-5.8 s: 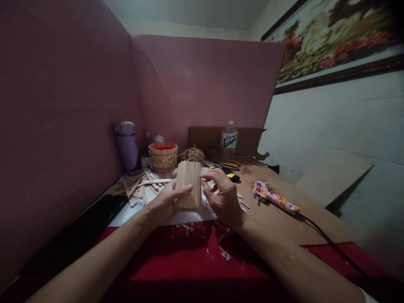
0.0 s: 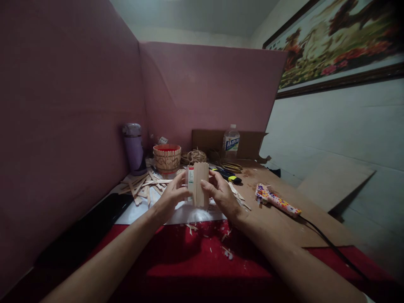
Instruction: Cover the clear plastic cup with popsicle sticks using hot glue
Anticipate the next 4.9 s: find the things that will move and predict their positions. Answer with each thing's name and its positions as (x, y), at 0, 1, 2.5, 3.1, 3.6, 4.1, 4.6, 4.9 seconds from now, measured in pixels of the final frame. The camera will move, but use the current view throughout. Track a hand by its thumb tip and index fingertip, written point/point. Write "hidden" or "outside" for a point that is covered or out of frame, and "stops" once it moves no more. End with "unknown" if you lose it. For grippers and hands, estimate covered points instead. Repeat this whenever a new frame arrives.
clear plastic cup partly covered with popsicle sticks: (198, 184) (191, 183) (186, 181) (191, 185) stops
floral hot glue gun: (275, 199) (275, 199) (274, 181) (241, 175) (219, 187) (216, 189) stops
left hand: (195, 189)/(198, 172) (192, 174)/(196, 172) (184, 174)/(189, 171) (187, 176)/(197, 175) (189, 175)/(201, 176) stops
right hand: (202, 181)/(202, 172) (191, 193)/(197, 173) (271, 184)/(272, 191) (239, 194)/(259, 220) (214, 205)/(217, 211) (209, 209)/(221, 215) stops

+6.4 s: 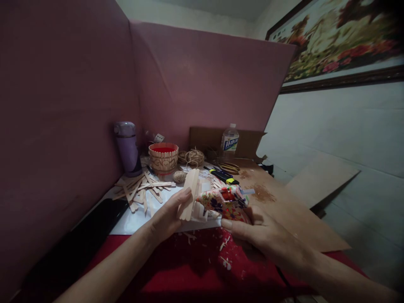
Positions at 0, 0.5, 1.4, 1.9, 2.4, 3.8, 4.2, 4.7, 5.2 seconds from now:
clear plastic cup partly covered with popsicle sticks: (194, 197) (195, 199) (199, 202) stops
floral hot glue gun: (229, 204) (230, 201) (235, 196) (238, 195) (238, 193) (242, 190) stops
left hand: (193, 190)/(206, 190) (193, 192)/(204, 190) (196, 194)/(209, 190) (197, 194)/(211, 189) (196, 196)/(210, 192) stops
right hand: (218, 220)/(232, 230) (220, 218)/(238, 227) (223, 212)/(245, 229) (224, 209)/(248, 228) (225, 209)/(252, 228) (228, 202)/(254, 223) stops

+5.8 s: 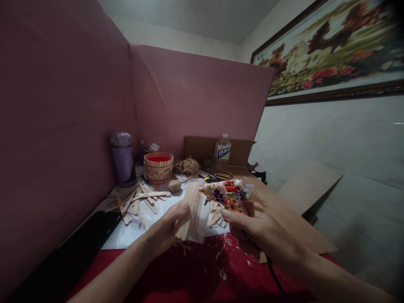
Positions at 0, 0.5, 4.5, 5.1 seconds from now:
clear plastic cup partly covered with popsicle sticks: (193, 214) (193, 213) (162, 190) (164, 189)
floral hot glue gun: (230, 196) (232, 196) (262, 213) (262, 213)
left hand: (190, 206)/(203, 200) (190, 205)/(204, 200) (149, 180)/(172, 177) (153, 181)/(169, 174)
right hand: (218, 208)/(242, 227) (219, 208)/(244, 230) (181, 194)/(181, 193) (217, 193)/(217, 194)

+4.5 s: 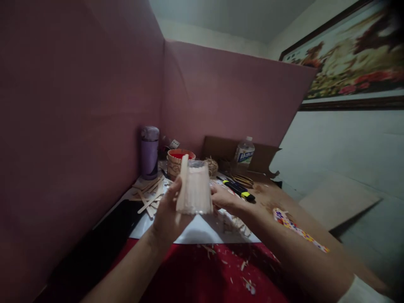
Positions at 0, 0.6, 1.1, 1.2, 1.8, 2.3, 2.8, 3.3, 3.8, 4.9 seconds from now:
clear plastic cup partly covered with popsicle sticks: (195, 187) (193, 186) (199, 190) (200, 190) (212, 201) (216, 206) (217, 208) (217, 208) (219, 208) (216, 203)
wooden popsicle stick: hidden hidden hidden (233, 203) (228, 195) (223, 205) (222, 206) (221, 208) (221, 208) (218, 203)
left hand: (184, 175)/(203, 175) (185, 176)/(197, 172) (194, 182)/(202, 178) (195, 182)/(204, 178) (207, 189)/(220, 191) (213, 196)/(226, 201) (214, 196)/(227, 201) (216, 197)/(227, 201) (219, 199)/(227, 200) (220, 199)/(218, 191)
right hand: (203, 193)/(202, 191) (241, 197)/(239, 198) (230, 201)/(231, 206) (229, 196)/(231, 201) (232, 179)/(230, 174) (227, 182)/(226, 178) (227, 183)/(226, 179) (225, 183)/(225, 180) (224, 183)/(223, 182) (235, 189)/(227, 184)

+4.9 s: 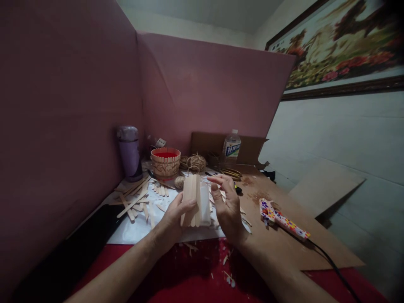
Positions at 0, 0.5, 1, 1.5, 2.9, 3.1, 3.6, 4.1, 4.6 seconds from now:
clear plastic cup partly covered with popsicle sticks: (196, 201) (190, 199) (184, 197) (185, 195) (186, 194) (189, 198) (191, 196) (193, 197) (195, 195)
wooden popsicle stick: (198, 201) (194, 198) (186, 199) (186, 198) hidden hidden hidden hidden hidden
left hand: (198, 197)/(200, 189) (191, 191)/(197, 186) (183, 186)/(191, 182) (185, 186)/(190, 182) (194, 202)/(185, 181) (198, 207)/(190, 185) (201, 212)/(191, 188) (201, 212)/(192, 186) (200, 214)/(196, 185)
right hand: (213, 185)/(207, 180) (203, 207)/(192, 196) (197, 214)/(190, 205) (195, 214)/(189, 206) (217, 187)/(208, 189) (219, 186)/(209, 188) (218, 185)/(209, 188) (214, 186)/(206, 189) (214, 190)/(206, 183)

